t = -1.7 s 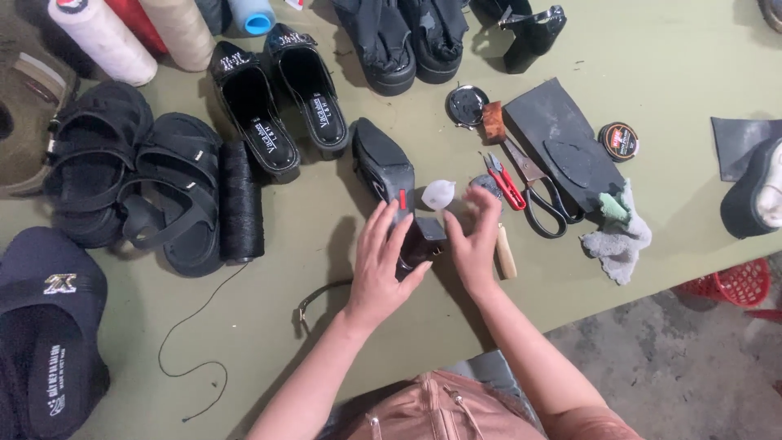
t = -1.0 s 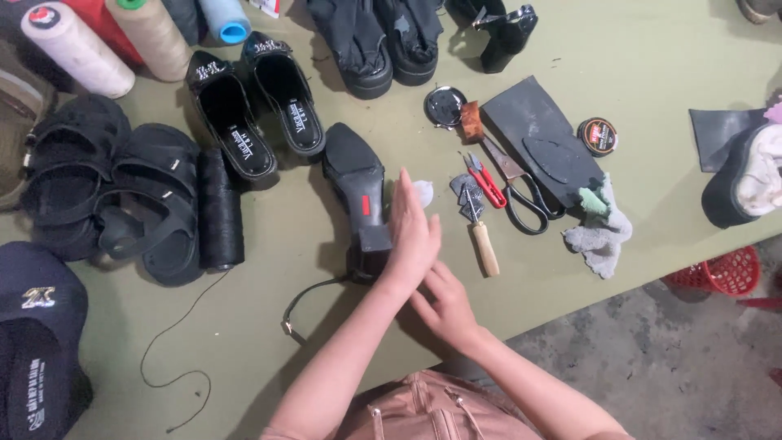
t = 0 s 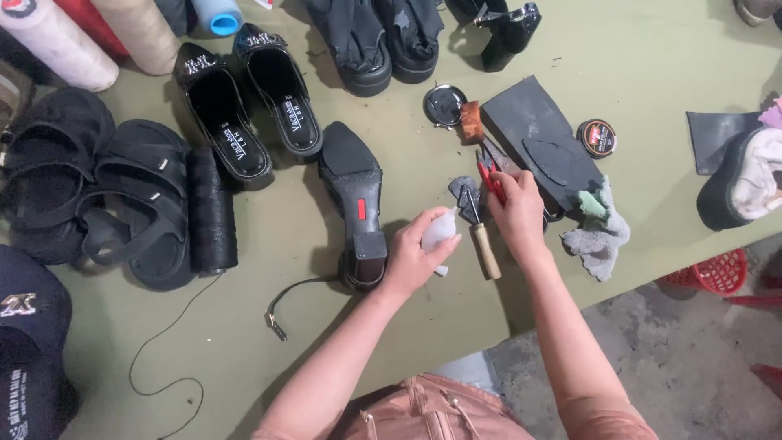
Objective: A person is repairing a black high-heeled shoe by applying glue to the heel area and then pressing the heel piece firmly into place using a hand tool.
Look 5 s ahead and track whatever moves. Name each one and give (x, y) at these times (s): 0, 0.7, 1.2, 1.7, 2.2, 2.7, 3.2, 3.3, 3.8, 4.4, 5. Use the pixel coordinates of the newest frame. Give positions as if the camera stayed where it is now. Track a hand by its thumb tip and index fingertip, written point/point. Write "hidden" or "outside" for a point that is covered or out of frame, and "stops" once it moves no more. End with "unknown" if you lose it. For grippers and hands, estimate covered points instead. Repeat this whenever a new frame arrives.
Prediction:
red thread snips: (491, 178) (491, 216) (473, 239) (481, 239) (474, 241) (487, 237) (471, 245) (471, 245) (468, 246) (512, 215) (506, 228)
left hand: (458, 239)/(447, 215) (455, 243)/(448, 224) (457, 235)/(451, 229) (459, 240)/(450, 242) (462, 239)/(448, 237) (459, 242)/(442, 232) (459, 243)/(447, 227) (459, 243)/(447, 227) (457, 242)/(443, 229) (454, 243)/(437, 228) (439, 243)/(441, 224)
right hand: (490, 197)/(493, 178) (501, 229)/(491, 201) (467, 250)/(459, 229) (470, 244)/(475, 220) (468, 250)/(460, 226) (482, 247)/(478, 222) (471, 256)/(459, 231) (469, 258)/(459, 231) (463, 257)/(457, 229) (503, 227)/(514, 203) (500, 240)/(499, 222)

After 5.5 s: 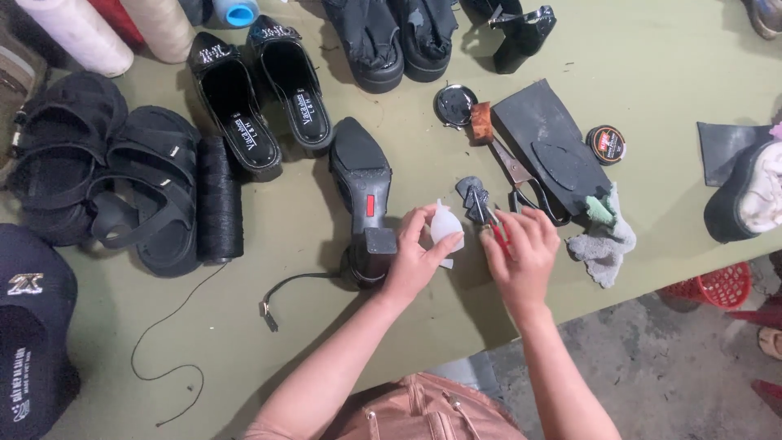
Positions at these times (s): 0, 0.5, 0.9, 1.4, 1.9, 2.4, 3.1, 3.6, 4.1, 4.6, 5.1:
white plastic glue bottle: (446, 227) (445, 231) (416, 253) (443, 247) (442, 251) (439, 248) (446, 245) stops
red thread snips: (499, 232) (510, 250) stops
left hand: (460, 234)/(442, 212) (448, 264)/(423, 224) (397, 274)/(372, 258) (397, 274)/(375, 230) (388, 266)/(379, 239) (383, 269)/(381, 244) stops
right hand: (482, 231)/(496, 211) (452, 240)/(446, 211) (434, 247)/(418, 231) (455, 234)/(446, 227) (448, 239)/(446, 231) (440, 237)/(441, 230) (442, 241)/(450, 223) (442, 242)/(454, 222) (449, 239)/(459, 222) (434, 252)/(449, 225) (435, 256)/(452, 228)

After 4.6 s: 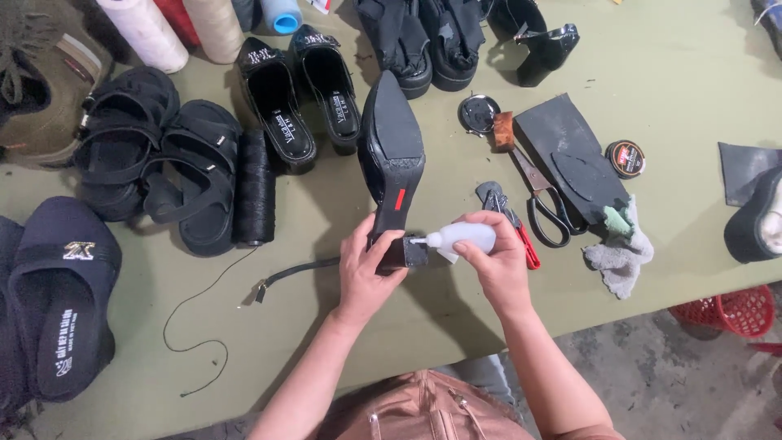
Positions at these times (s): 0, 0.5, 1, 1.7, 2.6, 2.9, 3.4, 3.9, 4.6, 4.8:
white plastic glue bottle: (463, 240) (468, 240) (477, 244) (472, 251) (468, 243) (468, 252) (466, 247) (499, 234) (482, 157) (456, 115)
left hand: (405, 260)/(402, 233) (402, 259)/(401, 233) (403, 260)/(400, 233) (401, 259)/(397, 232) (401, 260)/(396, 234) (401, 261)/(396, 233) (404, 260)/(398, 234) (410, 261)/(377, 223) stops
right hand: (453, 244)/(469, 218) (455, 246)/(472, 221) (469, 248)/(485, 225) (460, 256)/(476, 235) (461, 246)/(475, 224) (457, 255)/(472, 235) (458, 250)/(473, 228) (521, 216)/(495, 209) (474, 159)/(487, 133) (447, 120)/(467, 103)

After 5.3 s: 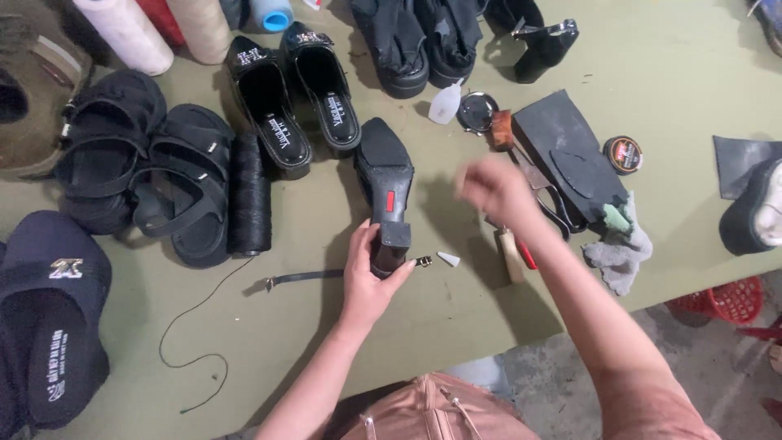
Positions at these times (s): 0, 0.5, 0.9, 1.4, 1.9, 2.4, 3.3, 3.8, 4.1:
small conical glue cap: (448, 259) (506, 111) (467, 75) (462, 81) stops
black rubber heel piece: hidden hidden hidden hidden (499, 204) (510, 188) (519, 216) (442, 260) (445, 255)
left hand: (411, 265)/(378, 227) (412, 268)/(378, 231) (411, 266)/(380, 229) (415, 268)/(380, 229) (414, 266)/(381, 230) (417, 267)/(383, 233) (426, 270)/(400, 229) (423, 269)/(391, 234) (419, 267)/(392, 237)
right hand: (452, 190)/(458, 177) (494, 120)/(495, 102) (463, 76)/(465, 69) (480, 96)/(507, 49) (506, 211)/(507, 196) (519, 194)/(521, 183) (529, 210)/(525, 204) (453, 276)/(463, 242) (447, 268)/(448, 240)

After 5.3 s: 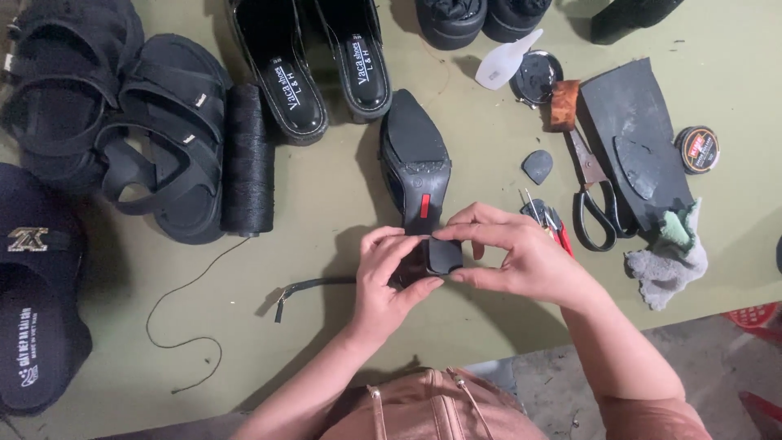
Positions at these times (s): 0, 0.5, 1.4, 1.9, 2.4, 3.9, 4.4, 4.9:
black high-heeled shoe with red sole label: (423, 196) (423, 194) (425, 199) (425, 202) (426, 211) (421, 215) stops
wooden-handled awl: (533, 208) (533, 208) (533, 208) (533, 208) (533, 208) (511, 239) (474, 263) (477, 272)
black rubber heel piece: (444, 254) (442, 254) (440, 262) (440, 266) (438, 271) (434, 275) (429, 278) (433, 283)
left hand: (443, 280)/(423, 239) (443, 280)/(423, 239) (441, 278)/(433, 256) (443, 280)/(431, 264) (441, 283)/(432, 256) (442, 288)/(427, 261) (442, 292)/(423, 241) (463, 289)/(434, 251)
right hand: (454, 277)/(437, 235) (452, 282)/(431, 241) (453, 289)/(450, 237) (447, 285)/(445, 247) (446, 289)/(441, 252) (534, 230)/(536, 219) (486, 253)/(495, 252) (489, 268)/(494, 265)

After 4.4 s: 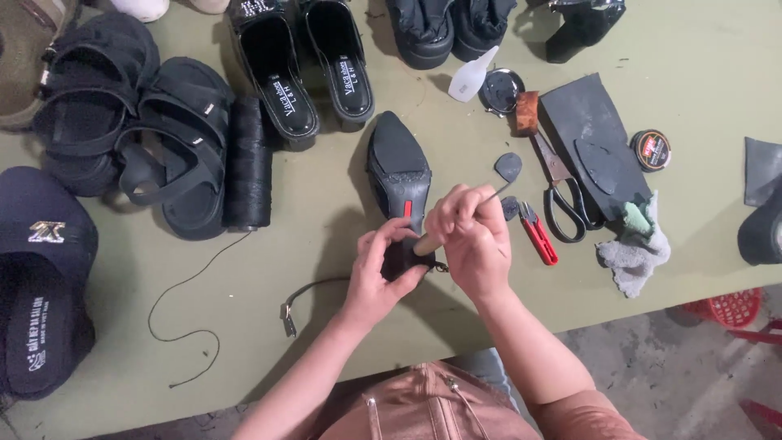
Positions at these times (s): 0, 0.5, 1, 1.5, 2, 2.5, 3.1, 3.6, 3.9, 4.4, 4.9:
black high-heeled shoe with red sole label: (406, 199) (408, 205) (429, 190) (429, 186) (426, 185) (425, 187) (425, 188) (429, 188) (431, 194) (432, 191) (427, 188)
wooden-handled awl: (450, 229) (453, 237) (472, 260) (466, 259) (452, 273) (465, 289) (448, 289) (446, 284) (455, 291) (459, 281) (448, 285)
black rubber heel piece: (414, 254) (418, 261) (424, 272) (422, 262) (416, 260) (419, 267) (411, 274) (416, 268) (412, 271) (417, 272) (411, 269)
left hand: (426, 268)/(407, 223) (447, 268)/(418, 231) (440, 274)/(429, 256) (440, 264)/(427, 248) (438, 259)/(426, 244) (434, 270)/(423, 251) stops
right hand: (460, 221)/(467, 219) (463, 234)/(467, 231) (486, 255)/(494, 249) (514, 249)/(505, 247) (472, 251)/(472, 281) (546, 289)/(530, 310) (465, 270)/(459, 302) (526, 288)/(496, 311) (469, 284)/(457, 309) (520, 269)/(494, 292) (468, 279)/(457, 302)

